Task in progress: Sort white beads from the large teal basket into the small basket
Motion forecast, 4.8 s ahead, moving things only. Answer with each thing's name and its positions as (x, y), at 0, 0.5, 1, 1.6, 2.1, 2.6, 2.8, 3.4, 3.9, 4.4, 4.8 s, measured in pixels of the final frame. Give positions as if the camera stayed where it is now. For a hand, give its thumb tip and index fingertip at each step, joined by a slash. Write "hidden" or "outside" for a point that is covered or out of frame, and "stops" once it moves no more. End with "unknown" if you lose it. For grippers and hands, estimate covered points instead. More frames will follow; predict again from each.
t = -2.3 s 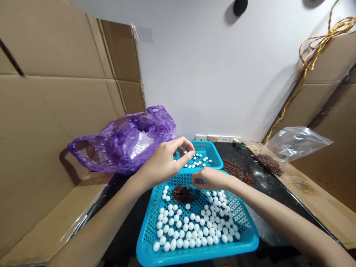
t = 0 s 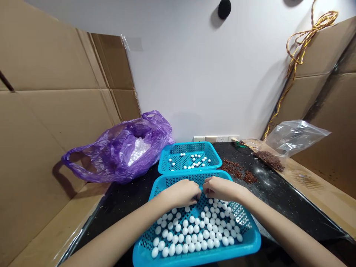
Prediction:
white bead: hidden (207, 190) (189, 170) (188, 174) (187, 177) (186, 177) (186, 176) (187, 171) (187, 171) (189, 170) (191, 164)
left hand: (195, 200)/(197, 202) (194, 193)/(194, 194) (184, 175)/(185, 176) (179, 177)/(176, 176) (179, 181)/(179, 181) (178, 181)/(183, 184) (179, 181)/(184, 181) (182, 182)/(186, 173) (180, 178)/(186, 169) (182, 181)/(188, 168) (179, 177)/(184, 175)
right hand: (209, 195)/(207, 198) (208, 195)/(206, 195) (189, 174)/(189, 170) (190, 178)/(189, 172) (189, 181)/(188, 177) (190, 181)/(187, 179) (190, 181)/(187, 178) (191, 176)/(188, 171) (190, 175)/(189, 170) (192, 173)/(190, 168) (192, 166)/(193, 163)

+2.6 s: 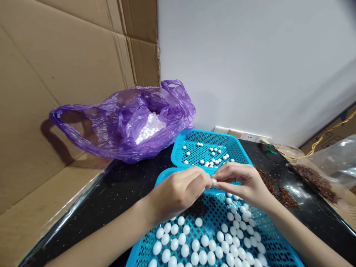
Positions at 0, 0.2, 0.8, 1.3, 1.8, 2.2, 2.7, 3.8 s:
white bead: (214, 181) (214, 180) (217, 173) (218, 172) (220, 171) (220, 162) hidden hidden
left hand: (203, 185)/(210, 192) (205, 185)/(211, 187) (208, 187)/(218, 177) (205, 181)/(220, 171) (206, 184)/(221, 170) (202, 177)/(210, 176) (201, 197)/(208, 200) (199, 209)/(203, 211)
right hand: (217, 187)/(214, 183) (217, 187)/(215, 183) (221, 180)/(220, 173) (220, 179)/(221, 172) (221, 176)/(223, 169) (222, 166)/(223, 160) (224, 167)/(223, 166) (218, 198)/(214, 198)

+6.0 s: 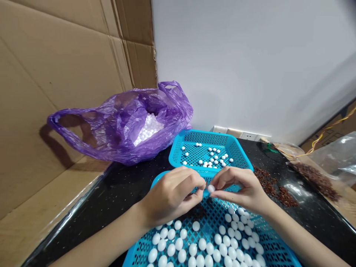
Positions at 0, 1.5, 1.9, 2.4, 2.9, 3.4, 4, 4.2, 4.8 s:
white bead: (211, 189) (209, 190) (208, 186) (213, 170) hidden hidden hidden hidden hidden
left hand: (200, 188)/(204, 189) (195, 189)/(197, 200) (201, 188)/(199, 197) (204, 187)/(200, 191) (193, 209)/(194, 208) (189, 209)/(193, 212) (193, 207)/(193, 212) (195, 203)/(194, 208) (196, 192)/(194, 197)
right hand: (215, 200)/(220, 194) (213, 198)/(218, 196) (213, 196)/(217, 192) (217, 175)/(219, 173) (218, 174)/(216, 173) (220, 200)/(209, 202) (221, 194)/(213, 199) (215, 195)/(208, 199) (218, 201)/(204, 201)

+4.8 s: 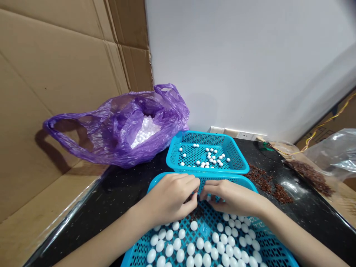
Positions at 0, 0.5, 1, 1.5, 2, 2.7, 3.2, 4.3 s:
white bead: (207, 197) (205, 192) (205, 185) (204, 188) stops
left hand: (193, 193)/(192, 198) (193, 186)/(193, 191) (194, 182)/(192, 189) (195, 187)/(192, 195) (195, 188)/(194, 197) (198, 191)/(197, 200) (196, 191)/(198, 197) (201, 190)/(208, 187)
right hand: (215, 201)/(202, 202) (208, 196)/(203, 196) (209, 192)/(207, 186) (209, 195)/(206, 190) (209, 193)/(207, 191) (209, 195)/(209, 196) (209, 195)/(209, 195) (209, 193)/(210, 181)

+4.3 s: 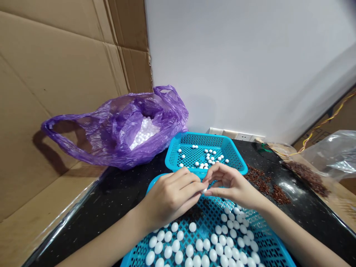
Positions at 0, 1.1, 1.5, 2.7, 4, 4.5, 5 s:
white bead: (204, 190) (211, 166) hidden hidden hidden hidden hidden
left hand: (200, 191)/(207, 188) (199, 193)/(198, 186) (188, 203)/(188, 211) (194, 195)/(201, 202) (199, 193)/(211, 186) (199, 196)/(213, 190) (197, 196)/(214, 190)
right hand: (208, 195)/(209, 182) (214, 170)/(217, 166) (220, 160)/(221, 153) (215, 202)/(212, 205) (212, 185)/(217, 179) stops

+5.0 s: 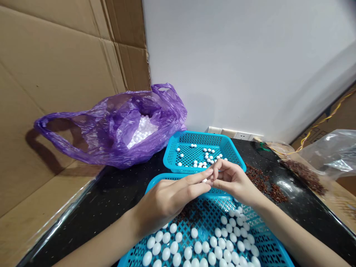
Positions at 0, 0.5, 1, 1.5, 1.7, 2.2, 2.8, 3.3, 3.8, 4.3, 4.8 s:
white bead: (205, 181) (205, 180) (205, 187) (204, 192) (204, 194) (204, 194) (206, 187) (204, 186) (203, 187) (205, 181) (207, 185)
left hand: (195, 196)/(212, 190) (195, 190)/(209, 187) (199, 197)/(201, 194) (202, 199)/(198, 197) (202, 200)/(198, 197) (201, 201)/(197, 197) (200, 197)/(202, 195) (200, 193)/(201, 194) (199, 194)/(198, 195) (198, 189)/(197, 186) (199, 192)/(206, 188)
right hand: (211, 182)/(216, 180) (209, 184)/(216, 179) (210, 192)/(210, 182) (209, 197)/(210, 188) (210, 199)/(212, 189) (210, 199)/(212, 189) (211, 193)/(213, 178) (209, 191)/(216, 183) (208, 192)/(214, 185) (208, 181)/(206, 175) (208, 179)/(206, 181)

